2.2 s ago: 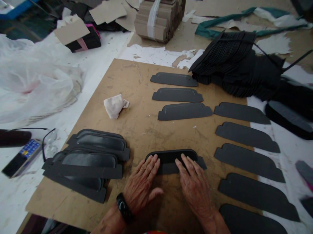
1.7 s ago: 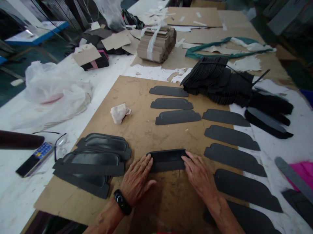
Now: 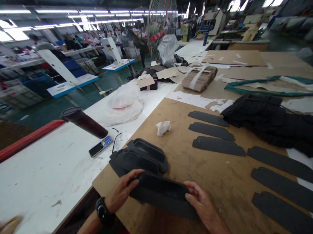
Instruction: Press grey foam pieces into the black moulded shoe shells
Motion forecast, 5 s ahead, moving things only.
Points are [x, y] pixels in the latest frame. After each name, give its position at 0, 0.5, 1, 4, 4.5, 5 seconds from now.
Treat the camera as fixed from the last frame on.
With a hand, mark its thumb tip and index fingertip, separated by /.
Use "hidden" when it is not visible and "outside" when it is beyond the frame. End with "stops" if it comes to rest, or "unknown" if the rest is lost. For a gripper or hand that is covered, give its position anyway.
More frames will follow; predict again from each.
black moulded shell with insert: [161, 193] [144, 163] [138, 158] stops
dark tabbed shell panel: [218, 146] [218, 146] [214, 142] hidden hidden [255, 214]
bunch of grey foam strips: outside outside outside outside outside [240, 202]
left hand: [139, 179]/[145, 172] [126, 144]/[127, 142] [190, 181]/[194, 180] unknown
right hand: [187, 194]/[182, 185] [168, 163]/[166, 159] [224, 157]/[218, 149] outside outside [257, 233]/[241, 217]

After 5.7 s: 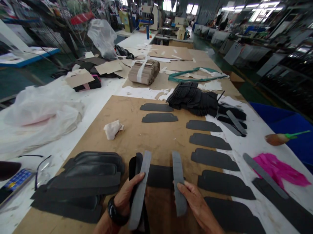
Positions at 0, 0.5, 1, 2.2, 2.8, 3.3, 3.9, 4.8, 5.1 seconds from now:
bunch of grey foam strips: [139, 190] [137, 201] [142, 195] [111, 197] [136, 196] stops
grey and black foam strip: [179, 183] [175, 186] [166, 203] [160, 186] [158, 177] [159, 176] [160, 175] [160, 174] [160, 171]
left hand: [144, 174]/[144, 182] [147, 190]/[149, 190] [154, 180]/[150, 186] [126, 202]/[122, 203] [143, 196]/[149, 195] [144, 191]/[149, 193] [145, 190]/[149, 192] stops
right hand: [178, 183]/[174, 191] [175, 191]/[169, 188] [172, 213]/[165, 221] [178, 188]/[175, 183] [171, 177]/[169, 175] [172, 175]/[170, 173] [173, 175]/[173, 175] [173, 174]/[175, 170] [177, 174]/[180, 174]

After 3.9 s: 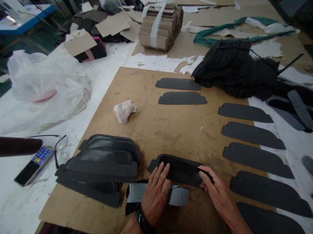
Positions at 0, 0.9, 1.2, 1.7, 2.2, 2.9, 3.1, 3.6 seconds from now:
left hand: [166, 185]/[170, 186] [167, 184]/[170, 185] [166, 183]/[171, 184] [164, 183]/[171, 183] [165, 183]/[171, 183] [160, 183]/[168, 182] [158, 181]/[167, 181] [157, 182]/[166, 181]
right hand: [201, 173]/[197, 169] [201, 172]/[200, 164] [205, 172]/[207, 170] [205, 170]/[207, 167] [209, 169]/[210, 165] [203, 191]/[198, 174] [204, 191]/[198, 174] [208, 188]/[199, 174]

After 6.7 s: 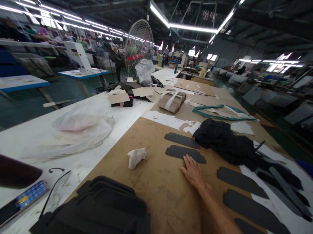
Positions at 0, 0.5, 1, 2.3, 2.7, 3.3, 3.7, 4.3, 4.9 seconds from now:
dark tabbed shell panel: [185, 154] [191, 224] outside stops
grey and black foam strip: hidden outside outside outside outside [199, 233] [196, 230] [194, 230] [193, 225]
right hand: [182, 166]/[183, 158] outside outside outside outside outside outside outside [220, 233]/outside

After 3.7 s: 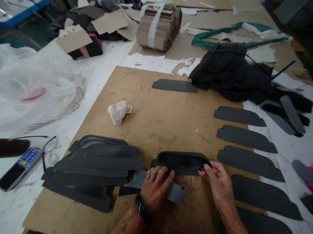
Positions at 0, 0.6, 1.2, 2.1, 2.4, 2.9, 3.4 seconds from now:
right hand: [204, 165]/[208, 164] [205, 164]/[206, 164] [205, 160]/[206, 161] [204, 160]/[206, 159] [203, 160]/[205, 160] [205, 159]/[205, 157] [206, 158]/[206, 159]

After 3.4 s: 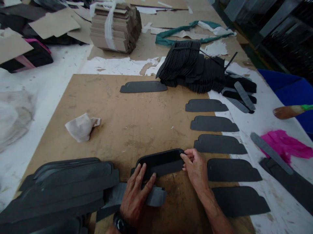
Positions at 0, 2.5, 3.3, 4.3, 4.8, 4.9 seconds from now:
dark tabbed shell panel: [160, 166] [160, 166] [157, 170] [105, 151] stops
dark tabbed shell panel: [143, 87] [143, 87] [143, 87] [141, 96] [161, 157] [165, 171]
bunch of grey foam strips: [132, 196] [132, 196] [124, 211] [114, 213] [106, 215] outside
grey and black foam strip: [160, 159] [159, 158] [160, 163] [110, 148] stops
left hand: [148, 190]/[156, 175] [140, 181]/[148, 171] [149, 186]/[150, 171] unknown
right hand: [182, 154]/[184, 154] [175, 173]/[174, 159] [176, 167]/[179, 166] [144, 113]/[146, 105] [163, 184]/[164, 169] [167, 199]/[167, 183]

